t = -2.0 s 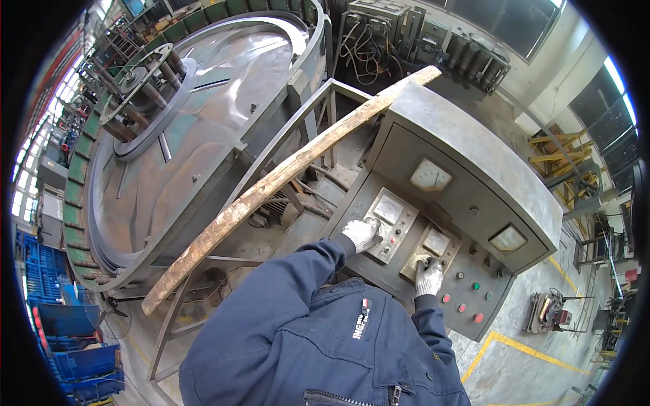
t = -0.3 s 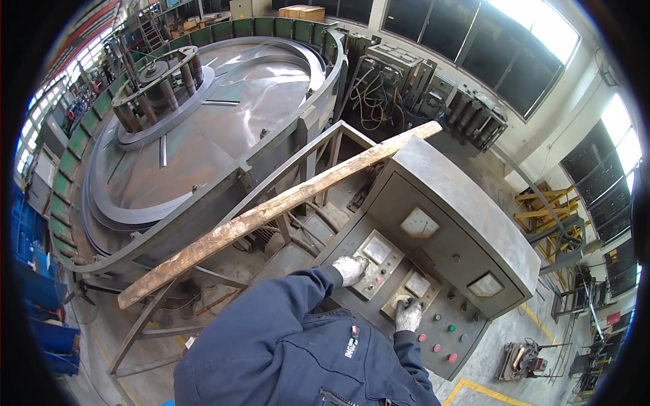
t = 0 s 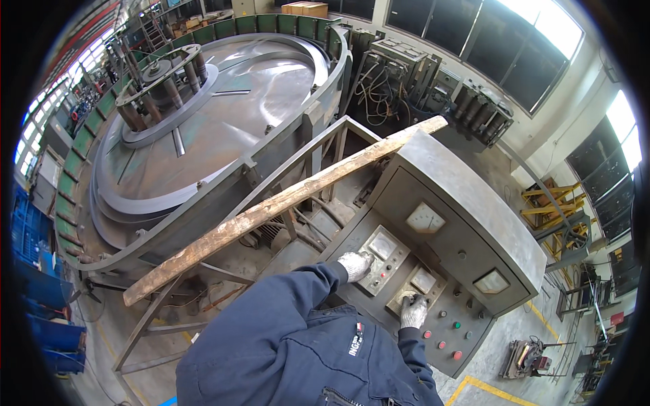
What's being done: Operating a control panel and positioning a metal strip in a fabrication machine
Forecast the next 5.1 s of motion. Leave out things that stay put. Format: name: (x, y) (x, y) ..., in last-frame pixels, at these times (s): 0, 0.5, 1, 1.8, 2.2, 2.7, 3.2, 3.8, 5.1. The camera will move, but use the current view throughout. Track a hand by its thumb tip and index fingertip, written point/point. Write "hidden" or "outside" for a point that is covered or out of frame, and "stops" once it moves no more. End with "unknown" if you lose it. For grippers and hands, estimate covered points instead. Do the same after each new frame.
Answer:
black control knob: (368, 267) (371, 264) (360, 257) (357, 256) (365, 268) (368, 267) (366, 266) (364, 267) (359, 255)
left hand: (368, 269)/(367, 262) (366, 268)/(366, 262) (362, 264)/(361, 256) (357, 263)/(355, 254) (365, 270)/(364, 262) (368, 270)/(366, 262) (366, 268)/(366, 263) (364, 268)/(363, 262) (360, 264)/(363, 254)
right hand: (408, 298)/(416, 297) (409, 298)/(416, 298) (400, 292)/(404, 295) (402, 294)/(403, 295) (405, 298)/(413, 299) (406, 299)/(415, 298) (406, 298)/(415, 297) (404, 299)/(413, 298) (399, 294)/(403, 294)

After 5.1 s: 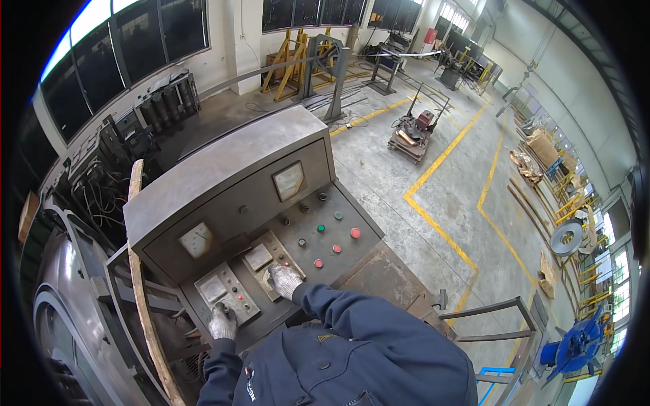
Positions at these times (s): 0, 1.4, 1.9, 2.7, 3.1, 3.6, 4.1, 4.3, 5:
black control knob: (221, 310) (233, 307) (229, 307) (223, 309) (227, 305) (232, 300) (234, 305) (234, 305) (222, 310)
right hand: (271, 279)/(273, 274) (279, 273)/(282, 265) (280, 274)/(283, 269) (272, 279)/(274, 271) (283, 273)/(285, 268) (279, 272)/(282, 258) (279, 273)/(282, 263) (278, 274)/(281, 265) (273, 281)/(272, 276)

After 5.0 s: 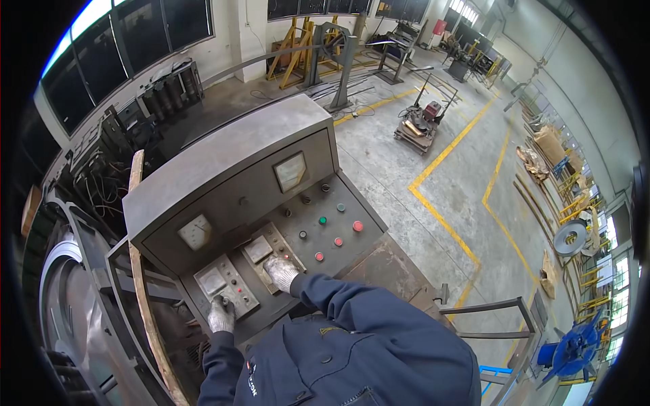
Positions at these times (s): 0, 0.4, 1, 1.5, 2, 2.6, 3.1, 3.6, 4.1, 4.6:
black control knob: (220, 302) (225, 299) (231, 295) (232, 296) (232, 297) (225, 301) (220, 304) (221, 302) (229, 300) (229, 299)

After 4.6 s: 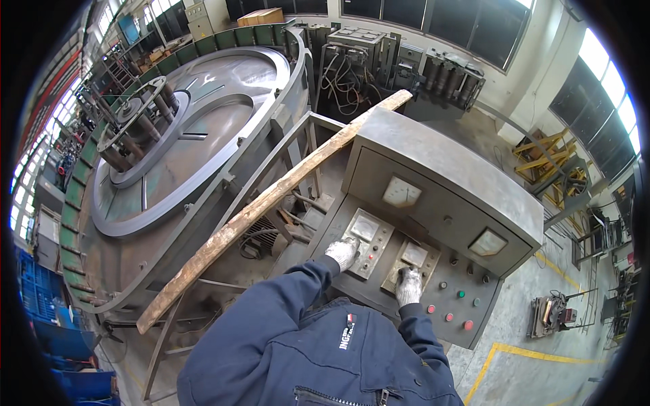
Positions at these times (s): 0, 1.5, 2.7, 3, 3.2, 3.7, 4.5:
black control knob: (353, 249) (344, 242) (382, 252) hidden hidden hidden hidden
left hand: (358, 252)/(353, 247) (349, 249)/(345, 240) (392, 260)/(385, 244) (461, 281)/(459, 263) (487, 284)/(491, 270) (513, 305)/(508, 304) (516, 183)/(508, 187)
right hand: (402, 276)/(402, 272) (391, 277)/(392, 272) (476, 271)/(480, 276) (468, 273)/(472, 267) (483, 317)/(485, 306) (541, 320)/(541, 317) (543, 222)/(545, 219)

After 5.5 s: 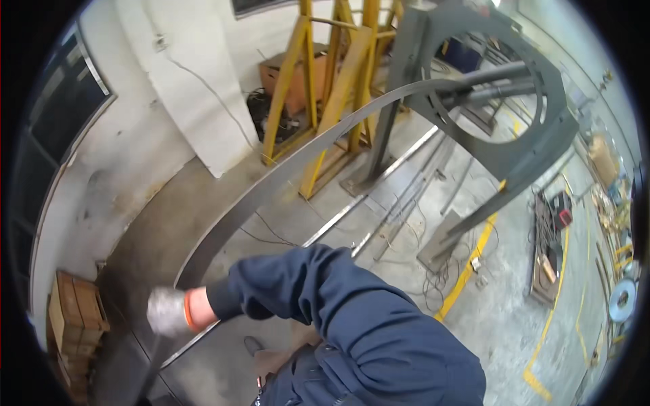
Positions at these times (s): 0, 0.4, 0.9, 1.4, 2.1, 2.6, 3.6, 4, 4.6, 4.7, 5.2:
long grey metal strip: (254, 198) (247, 308) (205, 378) (263, 306) (280, 288) (212, 386) (318, 252) (308, 231) (245, 190) (218, 116) (218, 116)
left hand: (117, 389)/(116, 383) outside outside outside outside outside (117, 366)/(128, 370) (125, 359)/(132, 362) (150, 386)/(146, 372) (149, 379)/(153, 367) (263, 312)/(272, 321)
right hand: (176, 327)/(172, 321) (203, 368)/(196, 365) (197, 371)/(196, 364) (208, 368)/(200, 368) (196, 380)/(191, 375) (201, 357)/(197, 354) (222, 375)/(210, 366) (240, 361)/(232, 355) (241, 327)/(230, 298) (270, 356)/(264, 330) (470, 319)/(471, 312)

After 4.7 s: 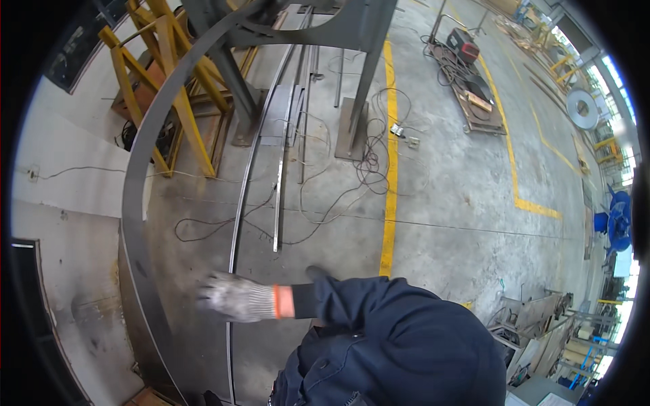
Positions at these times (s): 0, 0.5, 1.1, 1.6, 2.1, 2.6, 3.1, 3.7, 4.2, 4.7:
long grey metal strip: (133, 203) (133, 203) (133, 203) (133, 203) (304, 8) (318, 1) outside outside outside outside
left hand: (186, 403)/(187, 393) (209, 291)/(227, 293) (379, 124)/(371, 138) (404, 112)/(402, 124) (367, 10)/(360, 13) outside/(309, 5) outside outside outside outside
right hand: (221, 321)/(201, 303) (400, 186)/(397, 179) (405, 26)/(404, 19) (344, 33)/(335, 27) (345, 8)/(333, 7) (338, 1)/(337, 2) outside outside outside outside

